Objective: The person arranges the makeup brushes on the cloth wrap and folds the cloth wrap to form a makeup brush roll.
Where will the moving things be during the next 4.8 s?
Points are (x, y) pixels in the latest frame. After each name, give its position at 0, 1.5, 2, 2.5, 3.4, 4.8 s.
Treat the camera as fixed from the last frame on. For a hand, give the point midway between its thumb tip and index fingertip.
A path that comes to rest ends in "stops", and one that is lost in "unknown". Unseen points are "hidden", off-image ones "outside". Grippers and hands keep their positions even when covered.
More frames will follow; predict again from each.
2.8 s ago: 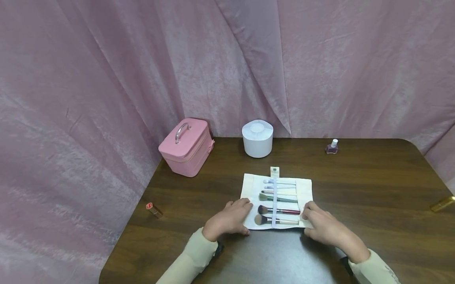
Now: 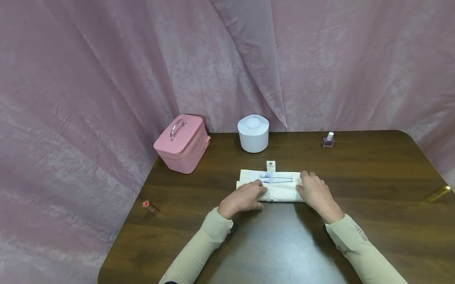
left hand: (261, 202) (261, 179) (260, 172) (263, 178) (269, 189) (268, 190)
right hand: (297, 182) (280, 183) (281, 176) (281, 175) (272, 181) (271, 167)

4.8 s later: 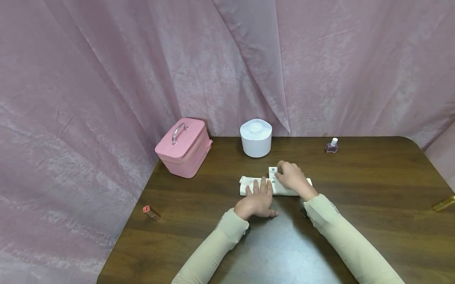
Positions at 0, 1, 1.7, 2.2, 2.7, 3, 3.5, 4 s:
left hand: (271, 196) (267, 186) (266, 187) (266, 187) (267, 188) stops
right hand: (274, 172) (273, 173) (273, 179) (274, 181) stops

